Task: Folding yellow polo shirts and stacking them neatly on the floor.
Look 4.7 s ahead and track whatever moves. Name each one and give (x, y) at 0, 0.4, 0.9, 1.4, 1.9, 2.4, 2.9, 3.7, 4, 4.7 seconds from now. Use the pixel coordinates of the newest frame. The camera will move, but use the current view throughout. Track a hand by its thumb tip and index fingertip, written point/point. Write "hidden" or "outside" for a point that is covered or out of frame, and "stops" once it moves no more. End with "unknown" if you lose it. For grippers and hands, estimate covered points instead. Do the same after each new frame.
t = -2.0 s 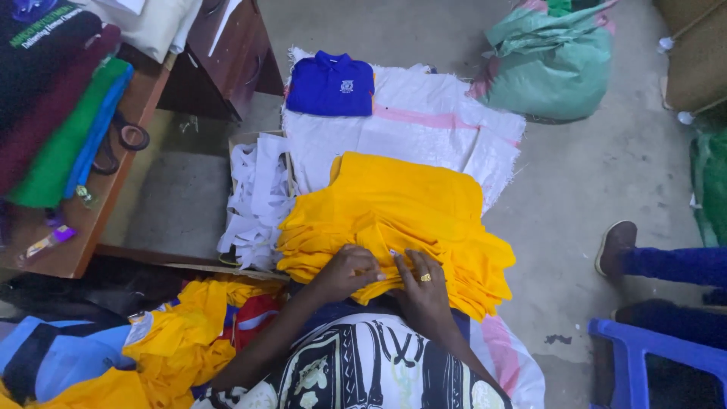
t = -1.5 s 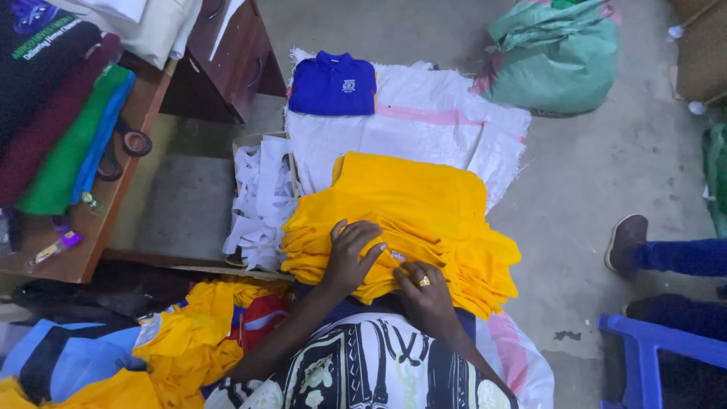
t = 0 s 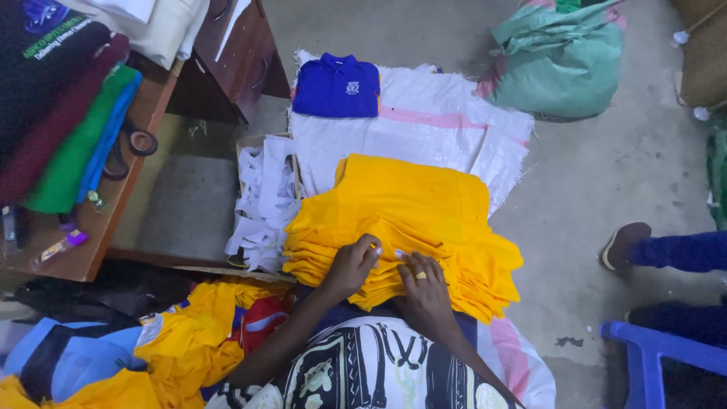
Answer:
left hand: (376, 252)/(378, 248) (374, 230)/(361, 248) (369, 224)/(365, 206) (379, 255)/(369, 260) (370, 267)/(369, 268) (352, 251)/(348, 239) (313, 204)/(309, 206) (355, 266)/(365, 266) (350, 257)/(358, 256) (360, 253)/(361, 249)
right hand: (396, 295)/(400, 265) (397, 298)/(393, 266) (399, 295)/(397, 266) (396, 299)/(394, 274) (397, 311)/(408, 263) (427, 298)/(429, 297) (429, 302)/(429, 298) (515, 267)/(517, 271) (501, 251)/(494, 238) (443, 269)/(434, 257)

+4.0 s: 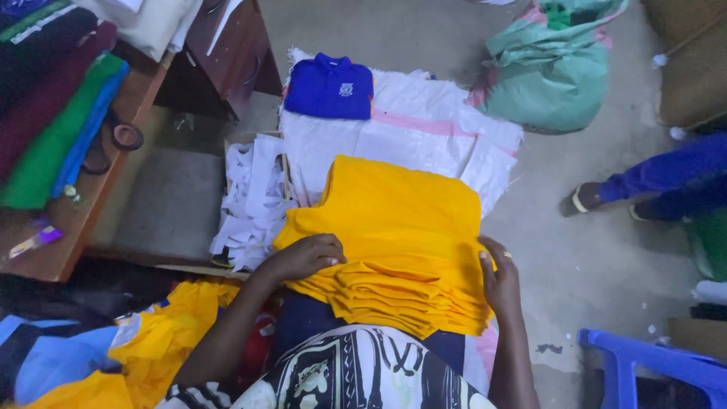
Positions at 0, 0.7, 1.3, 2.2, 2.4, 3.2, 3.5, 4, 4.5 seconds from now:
left hand: (335, 260)/(344, 259) (346, 257)/(346, 252) (360, 243)/(355, 232) (378, 281)/(374, 273) (374, 257)/(368, 253) (382, 275)/(376, 265) (376, 279)/(370, 274) (385, 306)/(381, 296) (382, 283)/(380, 272)
right hand: (485, 255)/(479, 242) (428, 273)/(420, 261) (400, 263)/(395, 254) (408, 252)/(402, 249) (384, 274)/(392, 259) (388, 266)/(395, 260) (390, 265)/(396, 260) (386, 270)/(395, 255) (384, 272)/(392, 260)

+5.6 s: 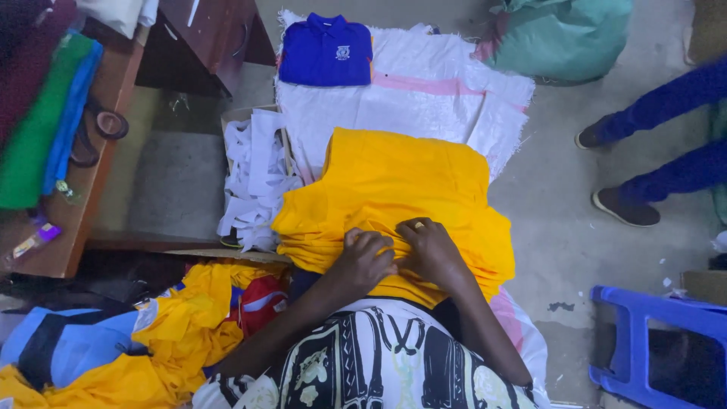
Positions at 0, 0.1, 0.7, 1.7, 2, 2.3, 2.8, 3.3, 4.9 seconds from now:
stack of yellow polo shirts: (398, 214) (397, 213) (397, 212) (393, 220) (402, 216) (393, 228) (409, 216) (394, 228) (407, 220)
left hand: (395, 274)/(394, 261) (393, 283)/(398, 271) (399, 301)/(403, 284) (374, 281)/(376, 261) (364, 286)/(376, 255) (358, 226)/(360, 211) (357, 242)/(360, 248) (425, 293)/(450, 287) (380, 107)/(384, 81)
right hand: (393, 269)/(398, 232) (398, 259)/(400, 228) (405, 257)/(400, 224) (426, 264)/(418, 240) (422, 303)/(412, 272) (454, 238)/(458, 222) (468, 259)/(454, 269) (478, 162)/(478, 165) (361, 265)/(342, 258)

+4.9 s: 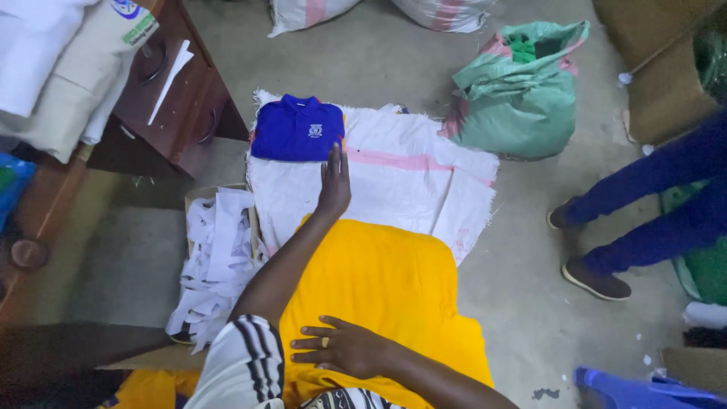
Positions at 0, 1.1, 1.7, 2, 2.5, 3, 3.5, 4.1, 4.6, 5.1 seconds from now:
stack of yellow polo shirts: (375, 312) (373, 322) (375, 316) (367, 309) (371, 309) (369, 302) (376, 320) (372, 379) (381, 316) (379, 325)
left hand: (350, 184)/(353, 160) (265, 326)/(259, 305) (261, 344)/(273, 336) (251, 338)/(257, 332) (250, 345)/(268, 352) (271, 359)/(274, 332) (265, 320)/(288, 302) (227, 398)/(271, 361) (299, 278)/(312, 261) (298, 277)/(305, 268)
right hand: (325, 369)/(305, 358) (463, 362)/(467, 339) (466, 378)/(446, 367) (469, 373)/(457, 362) (480, 372)/(464, 356) (448, 384)/(466, 360) (496, 374)/(469, 353) outside/(478, 394) (477, 308)/(459, 286) (479, 309)/(470, 297)

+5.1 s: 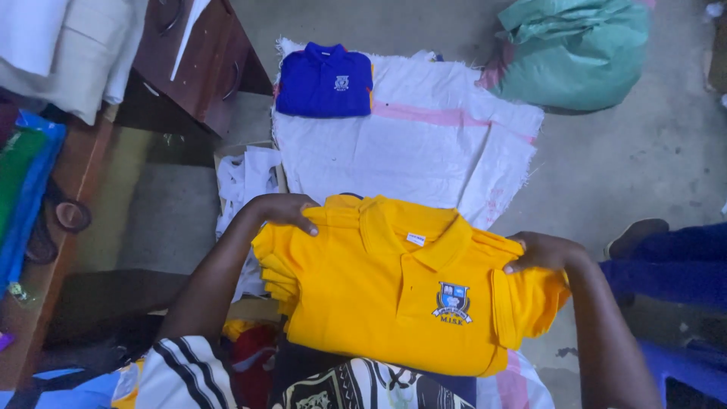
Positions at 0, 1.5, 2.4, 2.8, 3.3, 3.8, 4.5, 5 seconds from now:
left hand: (316, 237)/(324, 227) (374, 241)/(374, 238) (368, 208)/(362, 198) (359, 256)/(358, 260) (371, 223)/(372, 215) (370, 213)/(361, 209) (368, 218)/(365, 213) (361, 251)/(365, 254)
right hand: (507, 273)/(498, 260) (400, 255)/(396, 242) (399, 259)/(398, 244) (406, 268)/(397, 234) (403, 268)/(393, 246) (400, 269)/(394, 253) (398, 270)/(389, 258) (399, 266)/(387, 249)

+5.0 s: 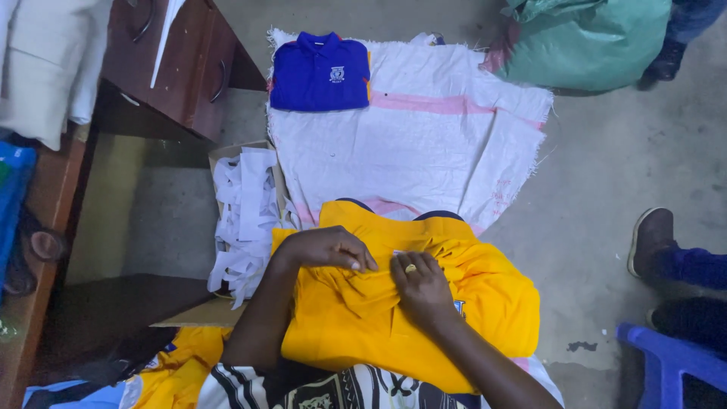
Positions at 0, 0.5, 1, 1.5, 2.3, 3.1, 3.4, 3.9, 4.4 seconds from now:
stack of yellow polo shirts: (404, 299) (405, 300) (404, 300) (402, 302) (404, 302) (405, 300) (411, 300) (390, 300) (380, 292)
left hand: (362, 260)/(366, 262) (370, 247)/(368, 234) (355, 230)/(358, 226) (366, 250)/(362, 241) (366, 246)/(365, 238) (370, 248)/(362, 232) (370, 249)/(372, 241) (346, 235)/(349, 229) (340, 246)/(340, 220)
right hand: (402, 274)/(388, 257) (395, 287)/(390, 264) (395, 288)/(386, 266) (395, 288)/(385, 265) (389, 292)/(381, 273) (384, 299)/(385, 290) (404, 296)/(390, 276) (404, 224)/(403, 209) (359, 253)/(352, 222)

